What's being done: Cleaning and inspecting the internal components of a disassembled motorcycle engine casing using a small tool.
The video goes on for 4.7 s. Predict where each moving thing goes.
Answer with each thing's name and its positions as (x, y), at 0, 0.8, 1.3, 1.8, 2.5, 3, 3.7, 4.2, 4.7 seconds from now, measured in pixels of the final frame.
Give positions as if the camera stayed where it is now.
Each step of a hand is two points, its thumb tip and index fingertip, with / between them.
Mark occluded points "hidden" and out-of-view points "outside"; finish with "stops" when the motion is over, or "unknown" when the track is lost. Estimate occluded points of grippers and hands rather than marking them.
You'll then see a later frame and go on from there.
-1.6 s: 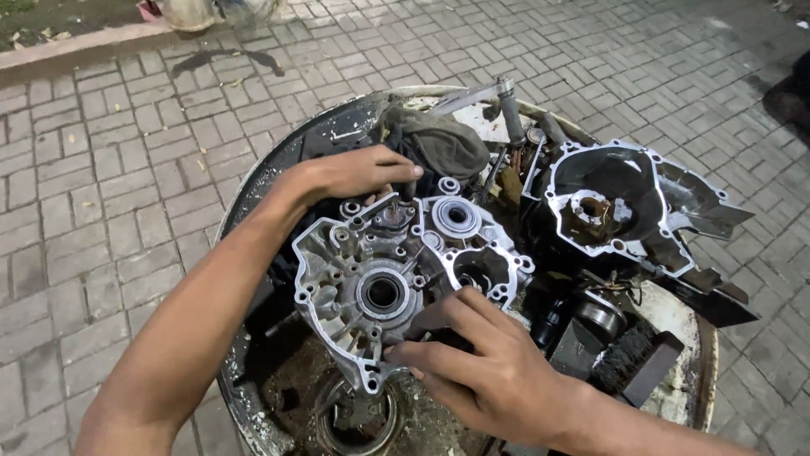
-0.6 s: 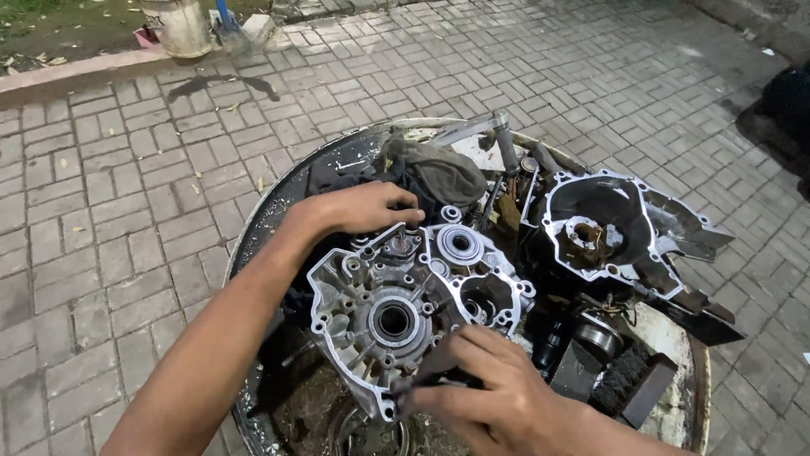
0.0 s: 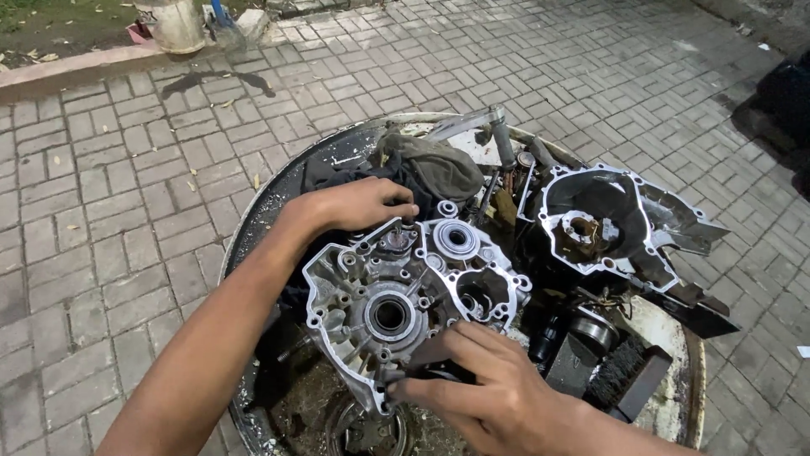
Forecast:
right hand: (420, 388)/(397, 387) (431, 392)/(392, 391) (456, 395)/(407, 396) (450, 381)/(385, 388) (443, 378)/(395, 392) (456, 377)/(406, 391) (444, 372)/(397, 386) (470, 372)/(418, 390) (441, 365)/(385, 380)

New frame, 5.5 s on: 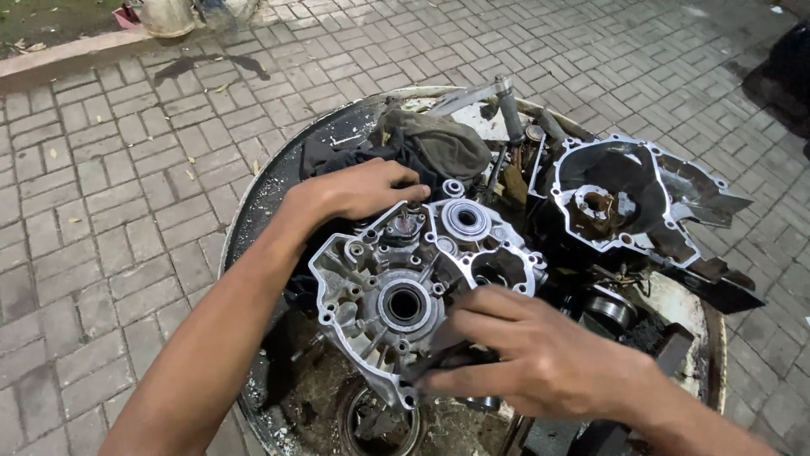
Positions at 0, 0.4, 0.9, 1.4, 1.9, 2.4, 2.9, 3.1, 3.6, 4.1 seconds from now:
dark folded sandpaper: (448, 355) (452, 350) (435, 344) (452, 344) (456, 348) (488, 352) (454, 368) (455, 363) (446, 379) (443, 371)
left hand: (430, 190)/(417, 180) (428, 191)/(416, 183) (430, 194)/(417, 181) (427, 194)/(417, 181) (428, 195)/(421, 186) (425, 198)/(419, 191) (426, 199)/(416, 207) (425, 198)/(415, 209) (423, 199)/(416, 200) (424, 198)/(418, 193)
right hand: (466, 360)/(421, 380) (476, 356)/(421, 372) (447, 359)/(399, 369) (475, 359)/(418, 370) (479, 356)/(422, 379) (484, 381)/(473, 382) (449, 401)/(428, 402) (449, 397)/(422, 399) (445, 428)/(412, 413) (460, 402)/(412, 404)

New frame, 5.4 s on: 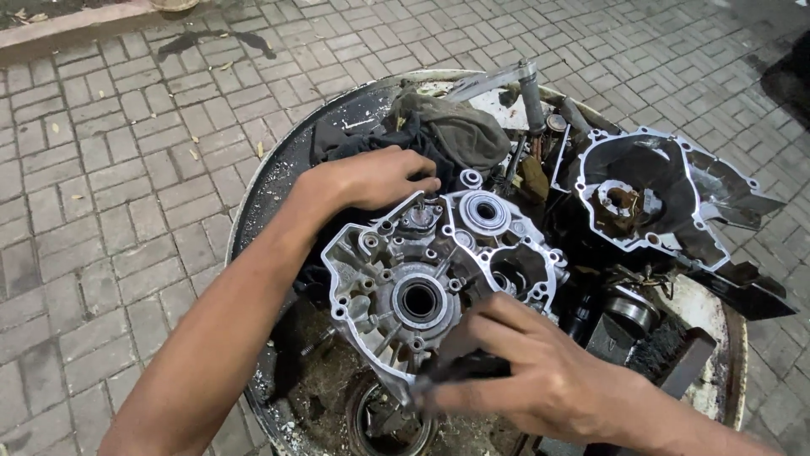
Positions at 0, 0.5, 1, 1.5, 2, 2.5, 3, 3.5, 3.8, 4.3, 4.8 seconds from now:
dark folded sandpaper: (458, 364) (463, 363) (453, 346) (464, 364) (450, 346) (474, 335) (464, 368) (449, 352) (448, 368) (448, 350) (448, 358)
left hand: (440, 186)/(434, 178) (439, 186)/(433, 187) (440, 184)/(433, 186) (438, 184)/(431, 186) (439, 186)/(428, 196) (439, 185)/(429, 194) (439, 186)/(424, 198) (437, 186)/(428, 195) (437, 189)/(432, 189) (437, 187)/(425, 198) (436, 186)/(422, 199)
right hand: (466, 381)/(425, 401) (461, 380)/(430, 413) (458, 354)/(403, 376) (488, 380)/(430, 407) (476, 348)/(406, 376) (469, 384)/(465, 378) (463, 397)/(432, 397) (450, 396)/(417, 392) (454, 406)/(416, 403) (442, 394)/(412, 372) (450, 403)/(422, 403)

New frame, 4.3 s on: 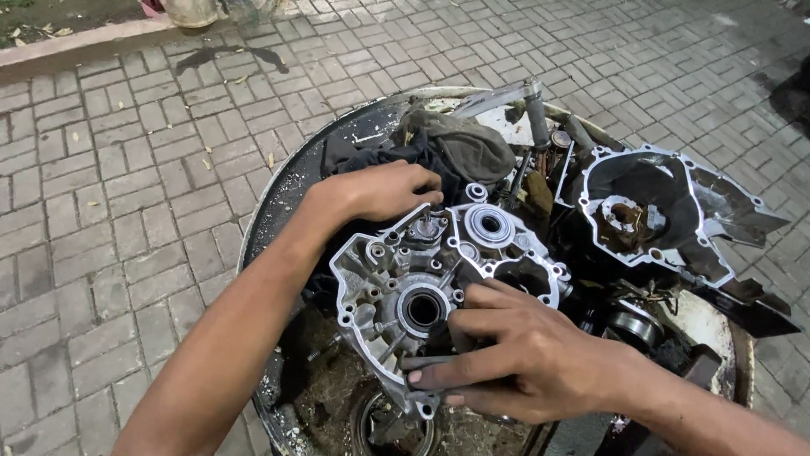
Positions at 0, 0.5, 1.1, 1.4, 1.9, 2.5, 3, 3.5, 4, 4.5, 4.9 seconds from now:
dark folded sandpaper: (451, 357) (451, 365) (454, 370) (460, 377) (454, 348) (471, 362) (471, 381) (465, 373) (452, 377) (462, 372) (467, 380)
right hand: (444, 400)/(415, 378) (452, 410)/(424, 409) (458, 429)/(424, 418) (468, 439)/(433, 424) (479, 392)/(454, 379) (499, 395)/(484, 386) (478, 413)/(432, 408) (476, 406)/(425, 405) (463, 397)/(407, 401) (475, 401)/(420, 406) (487, 427)/(466, 422)

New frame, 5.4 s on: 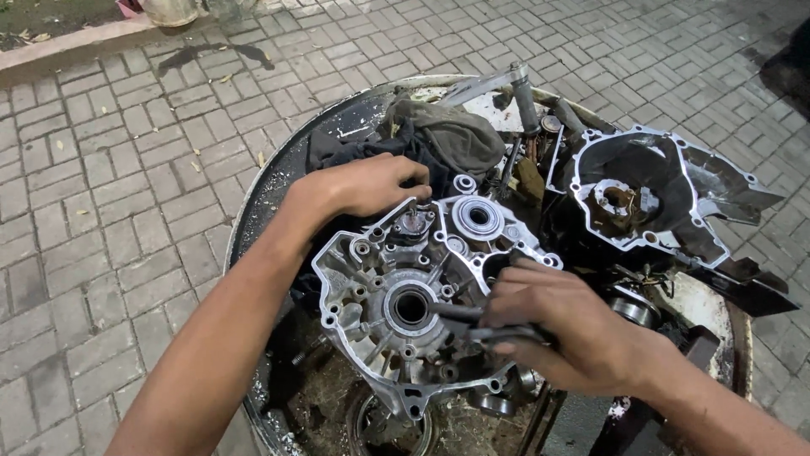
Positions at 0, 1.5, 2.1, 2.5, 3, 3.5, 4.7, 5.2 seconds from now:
dark folded sandpaper: (489, 327) (432, 362) (431, 365) (421, 364) (435, 372) (436, 370) (567, 226) (607, 203)
left hand: (430, 193)/(421, 201) (432, 190)/(419, 202) (435, 192)/(425, 200) (434, 191)/(426, 191) (434, 191)/(430, 183) (435, 192)/(431, 183) (435, 189)/(429, 178) (433, 190)/(428, 177)
right hand: (499, 342)/(490, 325) (438, 403)/(393, 375) (441, 403)/(396, 385) (438, 395)/(383, 380) (453, 406)/(401, 385) (465, 377)/(415, 392) (585, 240)/(579, 233) (615, 223)/(596, 194)

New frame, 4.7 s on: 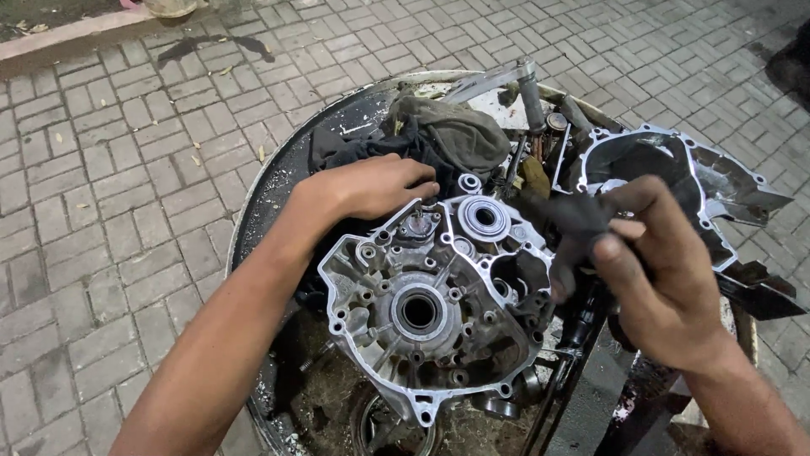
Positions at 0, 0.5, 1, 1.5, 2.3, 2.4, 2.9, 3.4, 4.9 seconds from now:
dark folded sandpaper: (577, 231) (619, 208) (487, 368) (402, 360) (391, 349) (390, 348) (375, 321) (373, 328) (371, 334)
left hand: (440, 188)/(433, 176) (438, 190)/(432, 175) (440, 185)/(434, 175) (444, 186)/(438, 182) (442, 187)/(437, 175) (443, 187)/(437, 177) (441, 191)/(436, 175) (440, 191)/(436, 176) (442, 192)/(433, 196)
right hand: (596, 245)/(589, 238) (626, 228)/(607, 197) (501, 402)/(486, 399) (422, 397)/(390, 404) (421, 366)/(385, 390) (419, 363)/(383, 387) (404, 332)/(347, 353) (398, 345)/(345, 362) (405, 347)/(346, 365)

